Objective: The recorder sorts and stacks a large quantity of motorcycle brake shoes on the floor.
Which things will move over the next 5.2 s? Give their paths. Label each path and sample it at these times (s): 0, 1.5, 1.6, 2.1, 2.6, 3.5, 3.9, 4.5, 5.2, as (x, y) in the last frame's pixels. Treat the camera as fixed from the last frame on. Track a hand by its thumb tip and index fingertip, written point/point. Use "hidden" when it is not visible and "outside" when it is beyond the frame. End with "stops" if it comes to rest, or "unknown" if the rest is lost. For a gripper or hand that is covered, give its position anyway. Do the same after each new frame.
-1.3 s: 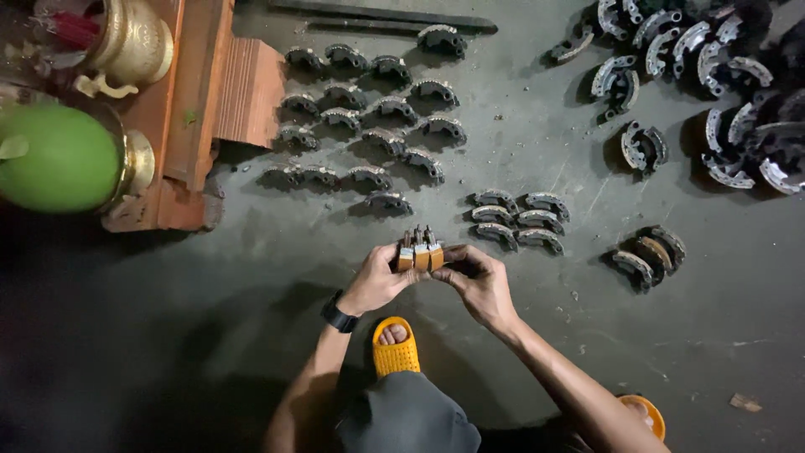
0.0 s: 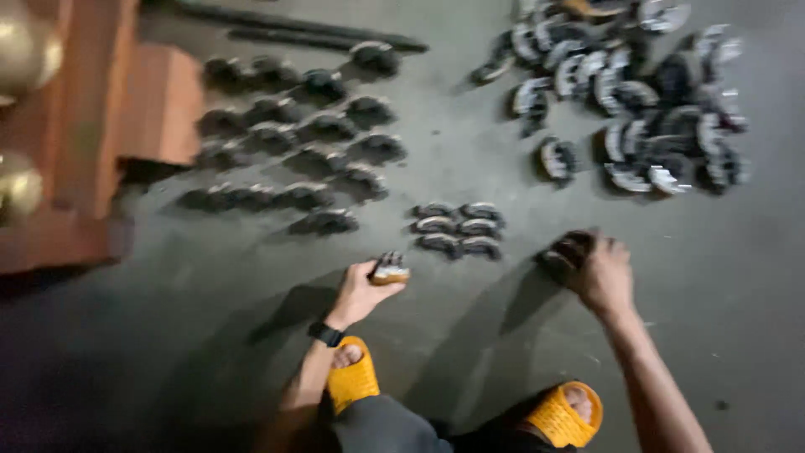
stack of orange-lined brake shoes: (390, 269) (372, 264) (377, 268) (367, 277) stops
bunch of curved brake shoes: (570, 254) (552, 263) (523, 277) (467, 246) (471, 235) (369, 221) (394, 235) (395, 248) (400, 251)
left hand: (397, 285)/(392, 274) (390, 270)/(385, 261) (405, 267)/(396, 260) (391, 237)/(416, 240) (390, 232)/(396, 225) (399, 216)/(403, 201) (411, 241)/(419, 229) (409, 263)/(404, 251) (412, 267)/(406, 250)
right hand: (565, 271)/(589, 236) (549, 262)/(557, 252) (529, 277)/(527, 264) (453, 250)/(463, 217) (462, 227)/(472, 204) (470, 246)/(476, 216) (440, 233)/(449, 217) (424, 251)/(426, 233) (423, 258)/(424, 240)

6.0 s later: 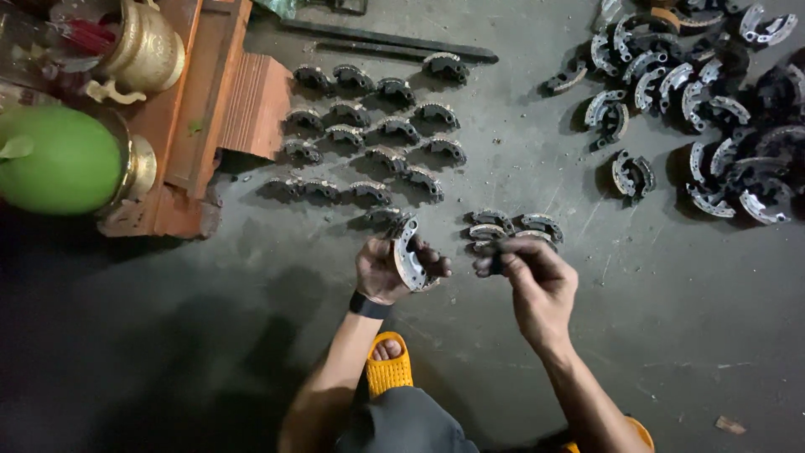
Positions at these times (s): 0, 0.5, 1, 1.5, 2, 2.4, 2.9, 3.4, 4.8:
stack of orange-lined brake shoes: (410, 278) (410, 278) (410, 278) (415, 273) (447, 253) outside hidden hidden hidden
bunch of curved brake shoes: (410, 254) (441, 242) (499, 142) (522, 138) (522, 138) (522, 138) (522, 138) hidden hidden
single curved metal brake shoe: (376, 249) (376, 249) (376, 249) (376, 249) (368, 222) outside hidden hidden hidden
left hand: (380, 247)/(418, 243) (427, 234)/(450, 241) (413, 252)/(417, 240) (416, 297)/(409, 262) (367, 244)/(378, 222) (685, 317)/(705, 266) unknown
right hand: (508, 255)/(501, 245) (434, 278)/(459, 227) (496, 162)/(503, 123) (428, 252)/(420, 233) (449, 259)/(445, 246) outside unknown

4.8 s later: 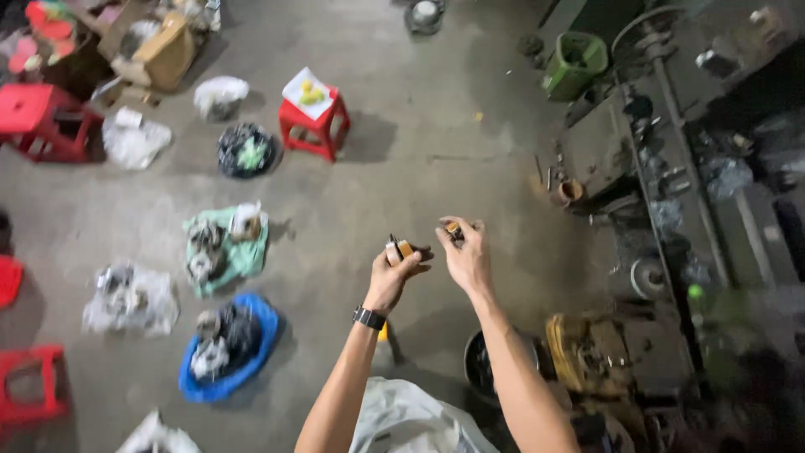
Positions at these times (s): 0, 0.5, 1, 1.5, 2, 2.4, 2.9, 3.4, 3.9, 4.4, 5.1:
stack of orange-lined brake shoes: (402, 250) (380, 234) (376, 292) (357, 355) (269, 364) (225, 378) (181, 352) (154, 252) (135, 190) (134, 153) (154, 164)
left hand: (414, 258)/(415, 250) (380, 229)/(388, 225) (377, 296)/(380, 289) (367, 353)/(364, 351) (288, 365)/(290, 348) (239, 373)/(242, 353) (179, 343)/(203, 320) (131, 256)/(173, 233) (155, 185)/(163, 178) (157, 150)/(164, 143) (169, 166)/(177, 157)
right hand: (442, 230)/(446, 229) (397, 234)/(402, 230) (393, 303)/(392, 284) (378, 370)/(373, 351) (306, 369)/(297, 345) (272, 385)/(260, 352) (199, 377)/(197, 322) (161, 267)/(168, 228) (139, 206)/(135, 167) (149, 160)/(145, 140) (170, 164)/(173, 155)

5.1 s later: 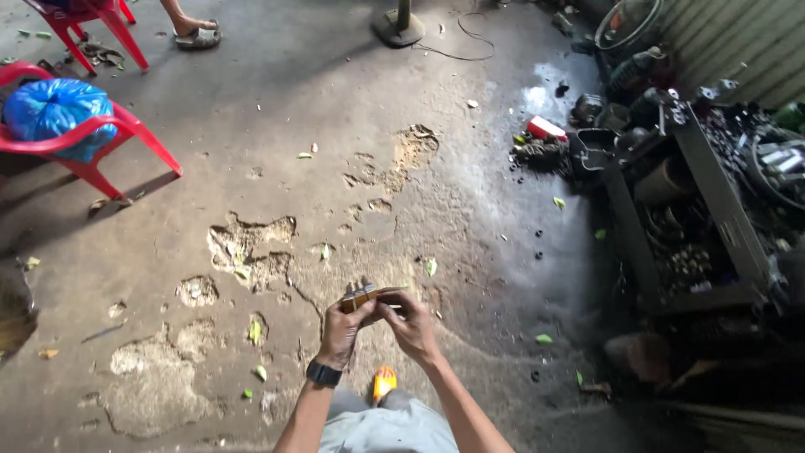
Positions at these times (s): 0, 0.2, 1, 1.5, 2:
stack of orange-lined brake shoes: (361, 298) (360, 285) (400, 221) (370, 183) (304, 184)
left hand: (370, 302)/(374, 292) (371, 293)/(374, 286) (408, 231)/(409, 226) (379, 197)/(379, 192) (310, 178)/(311, 176)
right hand: (382, 304)/(381, 294) (382, 294)/(382, 281) (429, 224)/(425, 216) (396, 175)/(393, 171) (369, 186)/(370, 179)

